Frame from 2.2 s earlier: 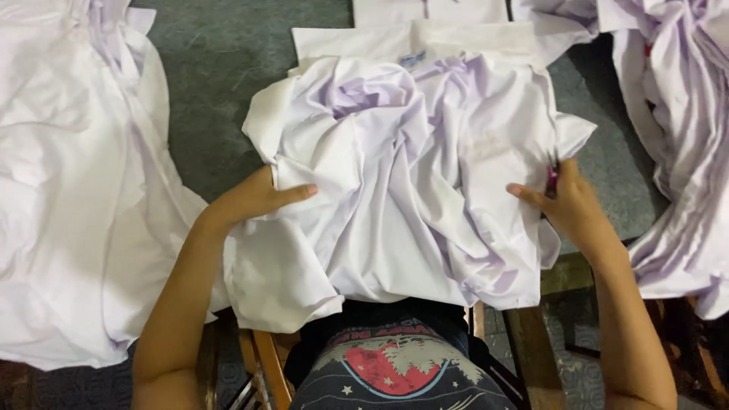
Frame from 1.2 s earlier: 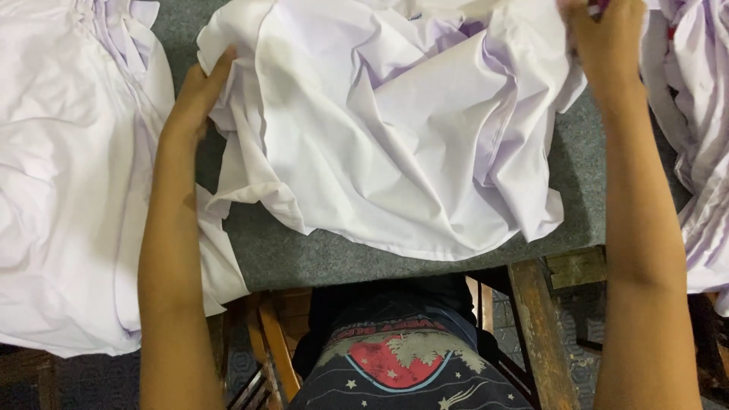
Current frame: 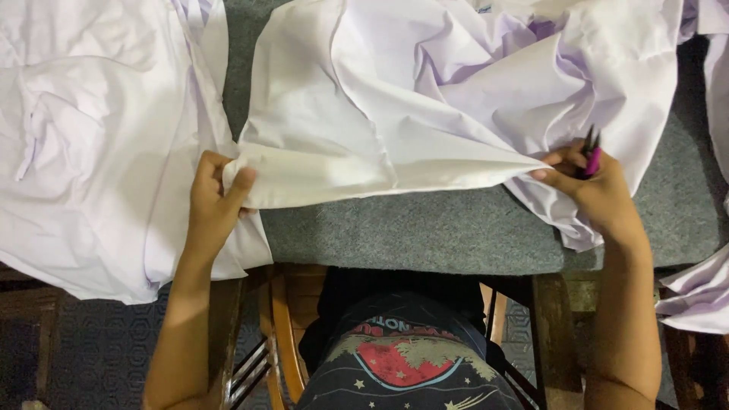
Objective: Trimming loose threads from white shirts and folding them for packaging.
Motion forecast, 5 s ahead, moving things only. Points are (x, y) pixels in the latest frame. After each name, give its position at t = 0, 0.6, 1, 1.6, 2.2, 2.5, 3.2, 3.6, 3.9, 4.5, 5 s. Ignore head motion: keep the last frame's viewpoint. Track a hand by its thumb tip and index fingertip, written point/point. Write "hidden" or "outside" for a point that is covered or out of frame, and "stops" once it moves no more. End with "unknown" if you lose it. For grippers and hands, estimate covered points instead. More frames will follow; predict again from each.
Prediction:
white collared shirt: (461, 97) (455, 107) (457, 104) (444, 113) (441, 113) (442, 115) (437, 118) (434, 120) stops
pink and black thread snips: (591, 157) (544, 185) (547, 184) (393, 254) (395, 255) (395, 244) (371, 214) (371, 227) stops
left hand: (252, 171)/(237, 177) (263, 227)/(246, 211) (256, 212)/(243, 182) (331, 243)/(345, 223) (339, 226)/(336, 222) (340, 217)/(334, 215) (342, 221)/(334, 216) (339, 224)/(326, 223) stops
right hand: (537, 177)/(549, 167) (515, 211)/(536, 186) (512, 197)/(530, 184) (375, 239)/(376, 239) (379, 247)/(382, 242) (376, 248)/(393, 234) (366, 217)/(374, 205) (366, 238)/(370, 223) (362, 235)/(364, 223) stops

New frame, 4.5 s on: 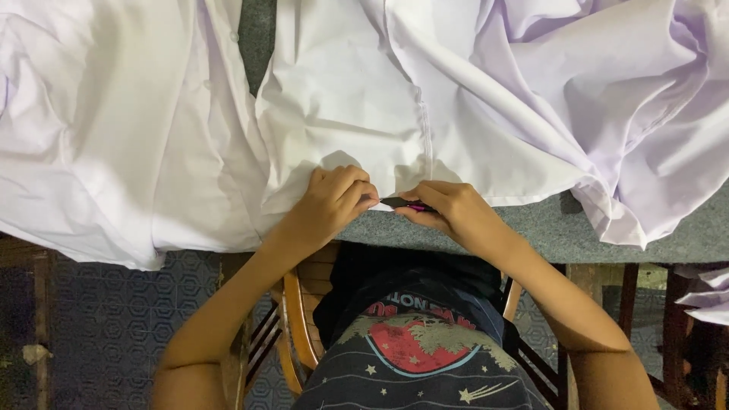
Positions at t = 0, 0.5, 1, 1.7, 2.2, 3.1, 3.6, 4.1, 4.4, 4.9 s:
pink and black thread snips: (410, 205) (408, 206) (407, 207) (406, 207) (415, 208) (402, 223) stops
left hand: (377, 200)/(363, 198) (377, 201)/(366, 198) (378, 203)/(365, 200) (378, 203)/(367, 199) (374, 195)/(372, 194) (377, 198)/(376, 191) (380, 202)/(379, 196) stops
right hand: (398, 212)/(403, 203) (400, 212)/(404, 204) (395, 212)/(403, 205) (394, 212)/(404, 206) (421, 203)/(415, 219) (409, 202)/(387, 234) (410, 200)/(387, 229) (409, 212)/(392, 235) stops

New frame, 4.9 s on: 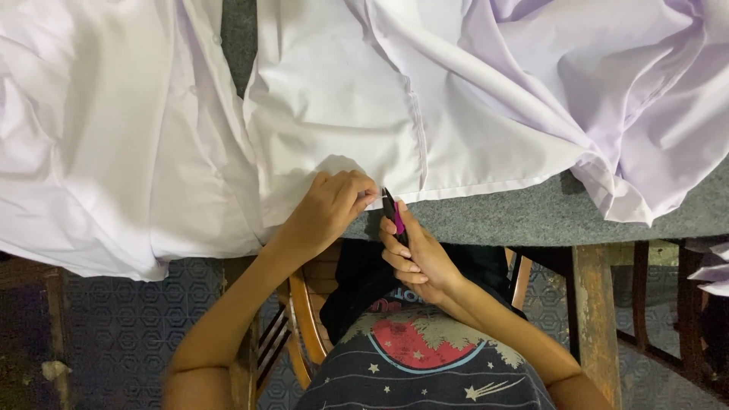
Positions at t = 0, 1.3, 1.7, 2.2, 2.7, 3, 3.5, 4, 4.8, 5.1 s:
white collared shirt: (494, 73) (501, 55) (500, 56) (498, 57) (494, 58) (492, 59) (485, 58) (483, 60) (492, 59) (495, 63)
pink and black thread snips: (394, 215) (401, 175) (404, 177) (430, 170) (405, 169) (394, 171) (388, 173) (389, 175) (430, 178) (399, 174)
left hand: (375, 195)/(372, 194) (381, 157)/(377, 154) (377, 160)/(375, 159) (369, 161)/(373, 163) (363, 165)/(360, 168) stops
right hand: (406, 201)/(391, 227) (410, 159)/(400, 186) (412, 162)/(402, 191) (436, 170)/(423, 188) (397, 180)/(407, 170) (387, 182)/(400, 171) (381, 181)/(396, 173) (382, 184)/(397, 176) (424, 191)/(432, 178) (396, 185)/(408, 174)

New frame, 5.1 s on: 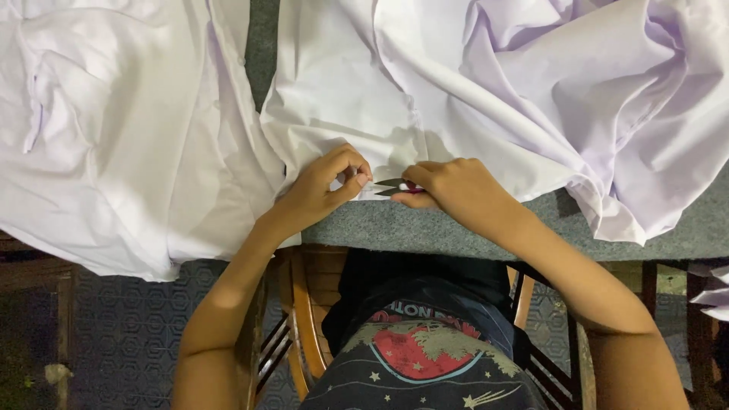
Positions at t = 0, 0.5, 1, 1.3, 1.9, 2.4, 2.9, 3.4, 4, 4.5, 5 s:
white collared shirt: (494, 87) (489, 86) (487, 87) (487, 88) (508, 97) (497, 87) (513, 96) (493, 87) (502, 89) (503, 91) (517, 90)
pink and black thread snips: (403, 187) (393, 189) (393, 190) (394, 190) (504, 203) outside outside (712, 179) (605, 227) (617, 223) (565, 234)
left hand: (367, 177)/(365, 180) (368, 179)/(368, 182) (366, 176)/(367, 180) (366, 175)/(366, 180) (418, 251)/(413, 242) (434, 192)/(464, 185) (359, 156)/(382, 154) (276, 106)/(315, 98) (544, 216)/(551, 210) (549, 212)/(546, 212) (558, 215)/(557, 217)
right hand: (400, 196)/(412, 187) (390, 197)/(406, 190) (390, 197)/(403, 187) (391, 199)/(399, 185) (486, 215)/(502, 195) (679, 197)/(728, 195) (723, 160)/outside (661, 179)/(700, 184) (573, 224)/(591, 221) (575, 218)/(602, 226) (561, 240)/(573, 235)

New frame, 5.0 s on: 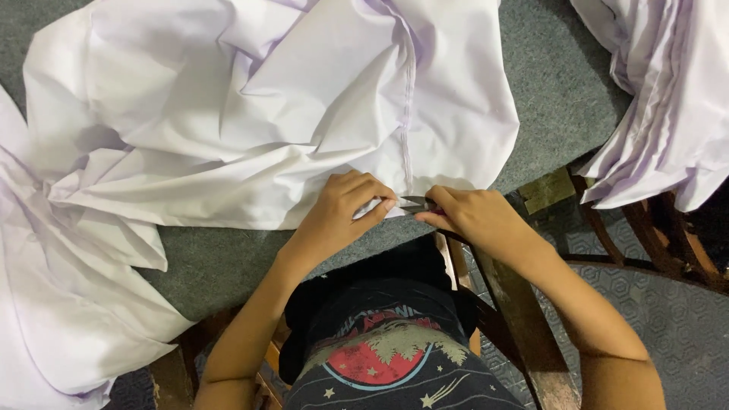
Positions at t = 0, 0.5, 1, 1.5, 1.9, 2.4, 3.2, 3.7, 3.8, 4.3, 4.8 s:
pink and black thread snips: (426, 206) (420, 205) (419, 204) (420, 204) (419, 205) (420, 204) (475, 182) (415, 209) (413, 208) (465, 180) (470, 175)
left hand: (392, 203)/(395, 203) (398, 200)/(400, 199) (398, 200)/(400, 198) (398, 201)/(400, 200) (396, 200)/(398, 200) (395, 198)/(396, 200) (387, 224)/(386, 231) (386, 210)/(388, 215) (386, 210)/(388, 214) (398, 240)/(386, 250) (415, 193)/(412, 187)
right hand: (423, 214)/(435, 202) (414, 215)/(424, 206) (414, 215)/(423, 202) (413, 213)/(416, 199) (414, 212)/(414, 200) (416, 212)/(416, 200) (461, 198)/(477, 188) (413, 216)/(421, 203) (412, 214)/(420, 203) (454, 193)/(469, 185) (459, 185)/(474, 178)

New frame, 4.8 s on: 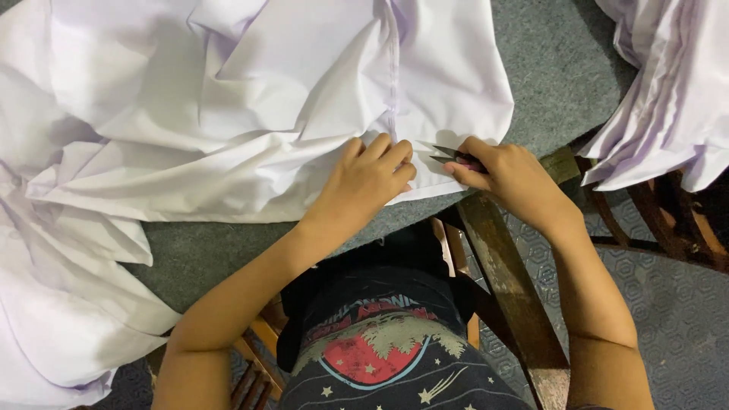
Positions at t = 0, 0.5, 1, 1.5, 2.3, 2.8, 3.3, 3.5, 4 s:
pink and black thread snips: (461, 161) (450, 182) (439, 192) (439, 190) (435, 167) (429, 173) (427, 173) (429, 171) (481, 138)
left hand: (405, 181)/(400, 176) (400, 180)/(401, 184) (409, 179)/(419, 162) (410, 177)/(415, 160) (396, 154)/(394, 131) (413, 160)/(411, 136) (412, 157)/(408, 135) (412, 157)/(408, 136) (370, 175)/(370, 155)
right hand: (450, 172)/(466, 163) (443, 193)/(456, 186) (434, 203)/(445, 192) (431, 196)/(445, 194) (426, 180)/(439, 169) (417, 181)/(431, 173) (416, 181)/(433, 175) (416, 182)/(434, 175) (463, 157)/(474, 147)

